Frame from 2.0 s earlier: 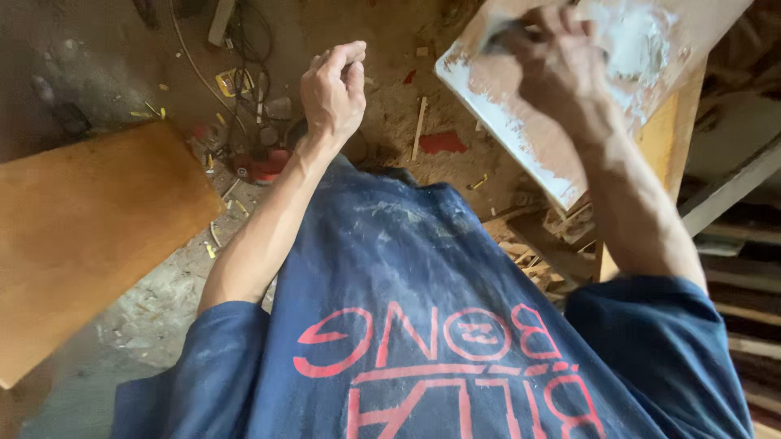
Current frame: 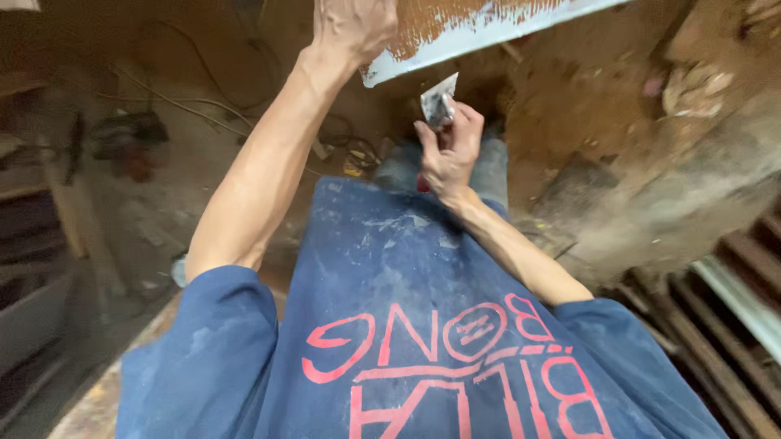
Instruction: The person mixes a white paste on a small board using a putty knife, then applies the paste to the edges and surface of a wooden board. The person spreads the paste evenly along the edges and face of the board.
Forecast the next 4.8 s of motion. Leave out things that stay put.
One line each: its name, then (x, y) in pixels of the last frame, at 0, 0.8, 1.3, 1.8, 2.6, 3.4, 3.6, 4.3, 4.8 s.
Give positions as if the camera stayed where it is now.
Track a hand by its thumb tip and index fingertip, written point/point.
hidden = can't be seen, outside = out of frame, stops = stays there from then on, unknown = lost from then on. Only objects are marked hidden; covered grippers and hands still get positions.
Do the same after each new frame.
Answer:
putty knife: (438, 107) (381, 101) (455, 93) (538, 45) (520, 51) (500, 31) outside (447, 37) (559, 62)
right hand: (419, 127)/(440, 102) (368, 115)/(393, 98) (440, 108)/(470, 90) (496, 60)/(532, 49) (486, 65)/(519, 56) (552, 32)/(508, 33) outside (485, 38)/(452, 40) (546, 90)/(568, 63)

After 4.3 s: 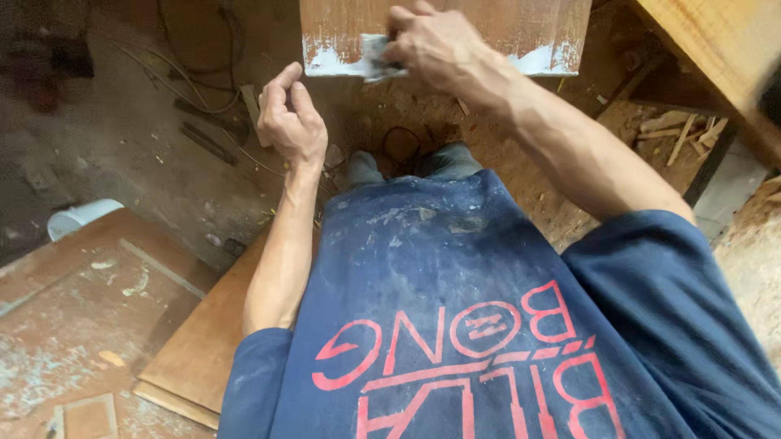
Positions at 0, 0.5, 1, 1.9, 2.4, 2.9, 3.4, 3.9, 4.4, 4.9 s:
putty knife: (381, 56) (469, 109) (415, 95) (630, 189) (676, 224) (737, 271) (522, 176) (508, 127) (569, 143) outside
black plastic bag: (775, 104) (775, 104) (775, 104) (775, 104) (699, 142) (624, 180) (480, 172) (489, 120) stops
left hand: (293, 83)/(294, 69) (341, 37)/(344, 26) (365, 11)/outside (586, 86)/(597, 76) (765, 153)/(776, 138) (549, 156)/(551, 147) (501, 156)/(500, 148) (485, 140)/(483, 133) (514, 163)/(517, 157) outside
right hand: (413, 69)/(385, 61) (456, 130)/(475, 111) (403, 102)/(428, 98) (621, 187)/(611, 184) unknown

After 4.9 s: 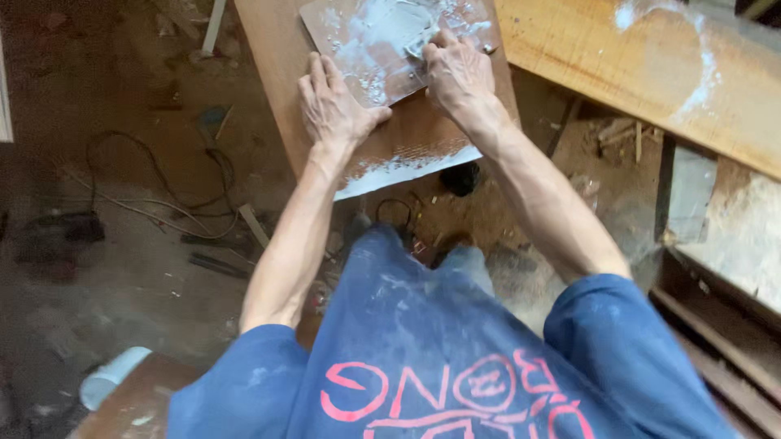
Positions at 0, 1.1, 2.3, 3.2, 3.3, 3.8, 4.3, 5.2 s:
putty knife: (426, 44) (500, 153) (501, 144) (560, 138) (535, 126) (527, 102) (523, 113) (515, 132)
left hand: (386, 116)/(319, 56) (453, 113)/(473, 98) (448, 109)/(473, 100) (449, 130)/(465, 118) (442, 152)/(451, 141) (422, 204)/(425, 194) (440, 203)/(444, 192) (472, 193)/(480, 185)
right hand: (449, 65)/(435, 50) (488, 168)/(500, 156) (481, 163)/(497, 155) (564, 159)/(564, 137) (561, 126)/(539, 125) (544, 103)/(520, 110) unknown

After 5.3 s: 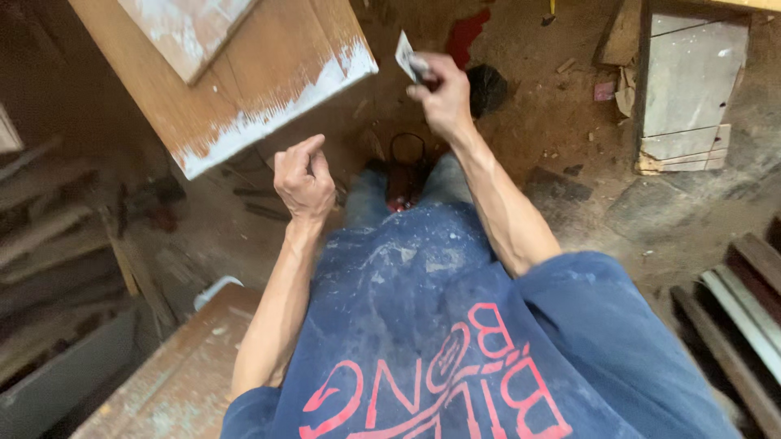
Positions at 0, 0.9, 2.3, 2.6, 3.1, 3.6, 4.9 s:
putty knife: (411, 62) (352, 101) (296, 148) (399, 73) (360, 30) (338, 29) (375, 46)
left hand: (316, 147)/(320, 136) (263, 134)/(269, 127) (241, 137)/(240, 132) (228, 152)/(224, 147) (274, 193)/(271, 188) (285, 191)/(279, 185) (279, 171)/(275, 164)
right hand: (408, 93)/(407, 58) (334, 112)/(354, 100) (284, 165)/(298, 146) (421, 103)/(399, 76) (358, 47)/(333, 70) (351, 29)/(332, 57) (424, 49)/(389, 44)

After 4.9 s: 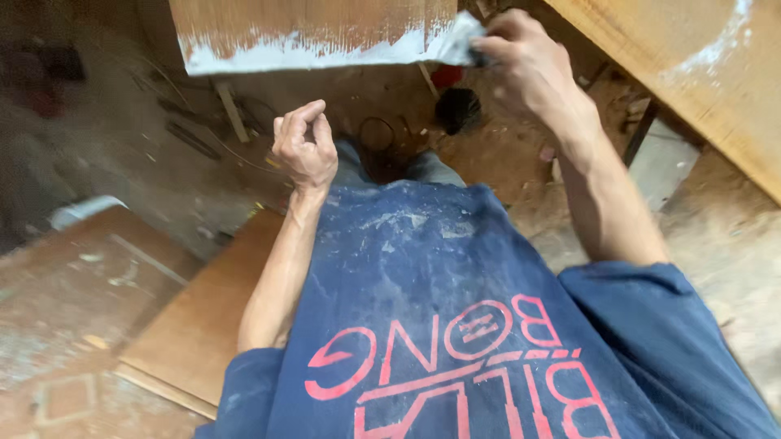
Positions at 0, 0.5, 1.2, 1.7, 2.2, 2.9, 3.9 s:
putty knife: (464, 43) (422, 82) (370, 95) (344, 99) (386, 19) outside (374, 70)
left hand: (320, 115)/(321, 106) (334, 79)/(342, 72) (269, 98)/(277, 95) (254, 83)/(257, 80) outside outside outside
right hand: (502, 68)/(480, 48) (404, 103)/(427, 87) (354, 97)/(373, 93) (325, 105)/(346, 95) (369, 70)/(386, 45) (323, 30)/outside (357, 83)/(374, 78)

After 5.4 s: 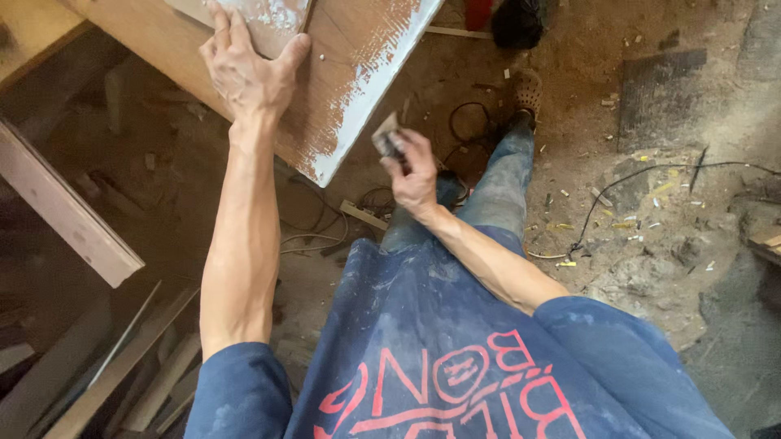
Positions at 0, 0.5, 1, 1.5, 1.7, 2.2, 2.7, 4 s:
putty knife: (389, 140) (390, 147) (396, 133) (398, 144) (380, 104) (356, 80) (377, 88) (328, 162)
left hand: (305, 41)/(223, 2) (302, 39)/(248, 8) unknown
right hand: (382, 153)/(387, 129) (384, 166)/(389, 141) (390, 153)/(399, 128) (415, 170)/(407, 147) (419, 110)/(378, 105) (377, 59)/(363, 86) (395, 56)/(385, 88) (330, 134)/(335, 154)

